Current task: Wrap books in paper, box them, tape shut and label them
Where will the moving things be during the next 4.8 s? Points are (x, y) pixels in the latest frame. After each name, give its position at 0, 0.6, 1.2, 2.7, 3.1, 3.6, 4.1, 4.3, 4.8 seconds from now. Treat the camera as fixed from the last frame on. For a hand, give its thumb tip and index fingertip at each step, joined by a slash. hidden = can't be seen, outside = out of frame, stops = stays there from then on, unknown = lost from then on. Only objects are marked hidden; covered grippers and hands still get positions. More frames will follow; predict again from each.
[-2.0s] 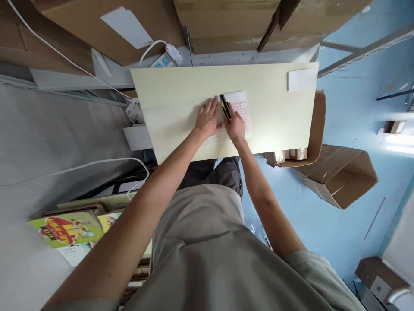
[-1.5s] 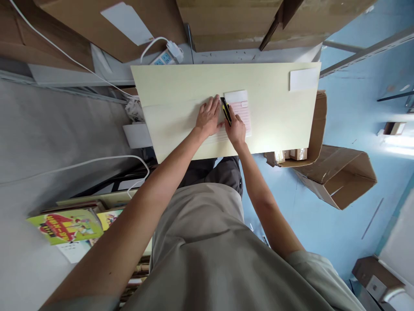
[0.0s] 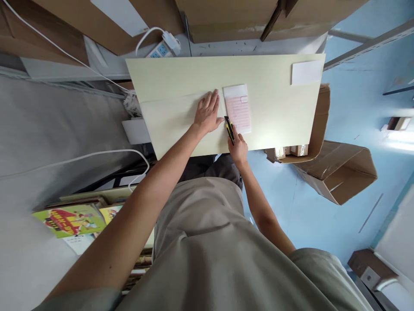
yellow and black utility knife: (230, 130) (232, 142) (233, 151) hidden hidden hidden hidden hidden hidden
pink book in translucent wrap: (237, 109) (237, 109) (237, 109) (237, 109) (237, 110) (248, 113) (269, 111) (277, 108) (316, 103)
left hand: (228, 121)/(222, 94) (229, 120)/(222, 94) (229, 121)/(223, 94) (224, 114)/(223, 110) (234, 123)/(232, 114) (230, 126)/(227, 115) (236, 128)/(229, 114) (240, 118)/(234, 111) (297, 105)/(279, 107)
right hand: (231, 138)/(232, 125) (233, 149)/(235, 136) (235, 158)/(236, 145) (230, 50)/(224, 42) (243, 111)/(244, 111) (251, 114)/(254, 114) (271, 112)/(276, 112) (280, 109)/(283, 110) (335, 111)/(314, 105)

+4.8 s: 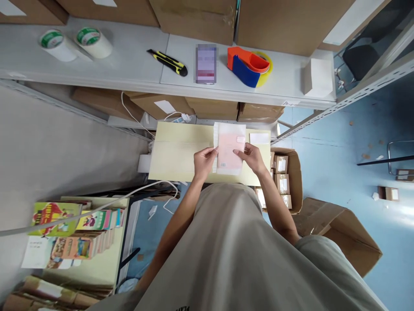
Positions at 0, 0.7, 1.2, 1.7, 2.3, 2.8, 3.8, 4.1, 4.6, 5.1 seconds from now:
pink book in translucent wrap: (230, 148) (227, 141) (228, 153) (224, 154) (217, 156) (202, 158) (168, 143) stops
left hand: (220, 148)/(219, 150) (228, 154)/(231, 152) (219, 152)/(216, 155) (218, 156)/(213, 152) (207, 161)/(204, 158) (195, 163)/(192, 162) (160, 148)/(162, 148) (153, 149)/(156, 147) (119, 186)/(122, 184) (50, 294)/(59, 283)
right hand: (234, 151)/(237, 150) (226, 152)/(224, 150) (240, 152)/(241, 159) (232, 154)/(232, 159) (229, 156)/(234, 151) (210, 160)/(213, 152) (176, 145)/(176, 145) (174, 145)/(175, 144) (135, 171)/(141, 169) (53, 271)/(73, 256)

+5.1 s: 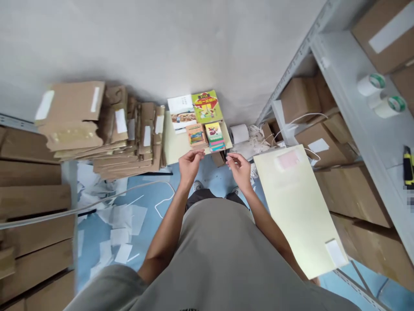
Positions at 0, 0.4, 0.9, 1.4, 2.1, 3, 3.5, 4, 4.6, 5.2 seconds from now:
small cardboard box with white labels: (72, 112) (72, 112) (76, 119) (71, 118) (50, 87) (280, 190) (317, 209) (310, 212) (314, 215) (313, 215)
left hand: (201, 154)/(203, 152) (107, 146)/(106, 143) (80, 145)/(75, 147) (69, 143)/(73, 148) (59, 130)/(71, 138) (257, 167)/(254, 160) (304, 188)/(305, 184) (304, 189)/(296, 184) (308, 200)/(299, 192) (293, 199)/(297, 196)
right hand: (226, 156)/(225, 155) (139, 151)/(149, 151) (91, 135)/(100, 136) (88, 130)/(91, 130) (119, 124)/(134, 127) (303, 219)/(302, 214) (326, 235)/(325, 230) (330, 244)/(318, 233) (332, 237)/(319, 231) (324, 241)/(318, 236)

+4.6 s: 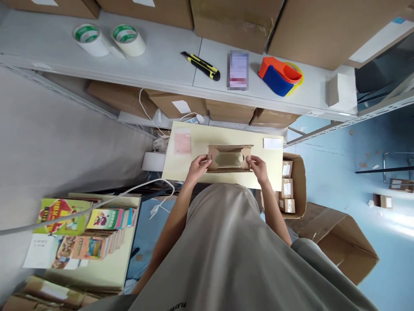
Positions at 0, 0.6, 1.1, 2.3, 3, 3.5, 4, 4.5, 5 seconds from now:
left hand: (212, 160)/(209, 157) (208, 171)/(209, 162) (211, 164)/(210, 150) (213, 162)/(211, 161) (214, 157)/(211, 157) (211, 153)/(210, 152) (212, 157)/(210, 156) (213, 156)/(210, 151) (225, 139)/(226, 133)
right hand: (247, 157)/(246, 158) (246, 168)/(247, 163) (246, 160)/(250, 148) (245, 162)/(245, 159) (244, 159)/(245, 158) (248, 155)/(248, 150) (246, 159)/(246, 154) (248, 159)/(248, 153) (251, 145)/(252, 136)

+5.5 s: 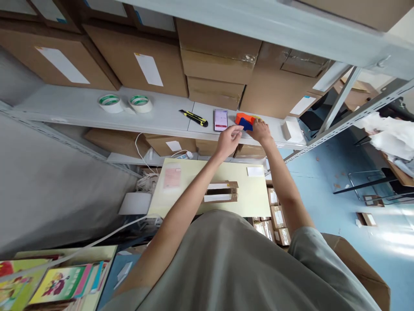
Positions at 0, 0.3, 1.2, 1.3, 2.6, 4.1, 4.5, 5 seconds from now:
orange and blue tape dispenser: (248, 122) (248, 122) (213, 173) (212, 179) (219, 196) (204, 194) (204, 195) (207, 196)
left hand: (240, 133)/(243, 129) (238, 139)/(241, 136) (211, 185)/(208, 182) (203, 185)/(198, 175) (192, 192)/(192, 196) (207, 191)/(206, 192) (203, 193)/(201, 188) (214, 198)/(213, 187)
right hand: (247, 130)/(253, 120) (245, 127)/(251, 120) (211, 182)/(214, 177) (210, 188)/(215, 181) (214, 199)/(233, 195) (199, 197)/(219, 194) (198, 198)/(219, 195) (202, 199)/(221, 197)

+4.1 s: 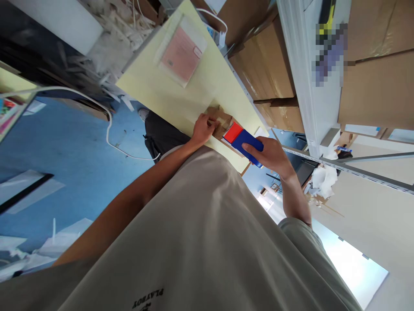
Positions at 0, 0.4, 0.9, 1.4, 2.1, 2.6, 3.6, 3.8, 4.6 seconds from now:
small cardboard box with white labels: (221, 124) (223, 128) (221, 126) (225, 131) (230, 136) (229, 136) (229, 131) stops
orange and blue tape dispenser: (245, 143) (246, 145) (246, 148) (248, 156) (252, 148) (248, 147) (266, 157) (259, 153) (251, 152)
left hand: (217, 122)/(215, 123) (219, 125)/(217, 116) (225, 140)/(231, 128) unknown
right hand: (239, 142)/(254, 153) (240, 144)/(253, 154) (240, 148)/(254, 157) (243, 157)/(255, 163) (245, 149)/(253, 153) (242, 148)/(246, 148) (262, 148)/(267, 153) (252, 149)/(258, 154) (245, 150)/(244, 150)

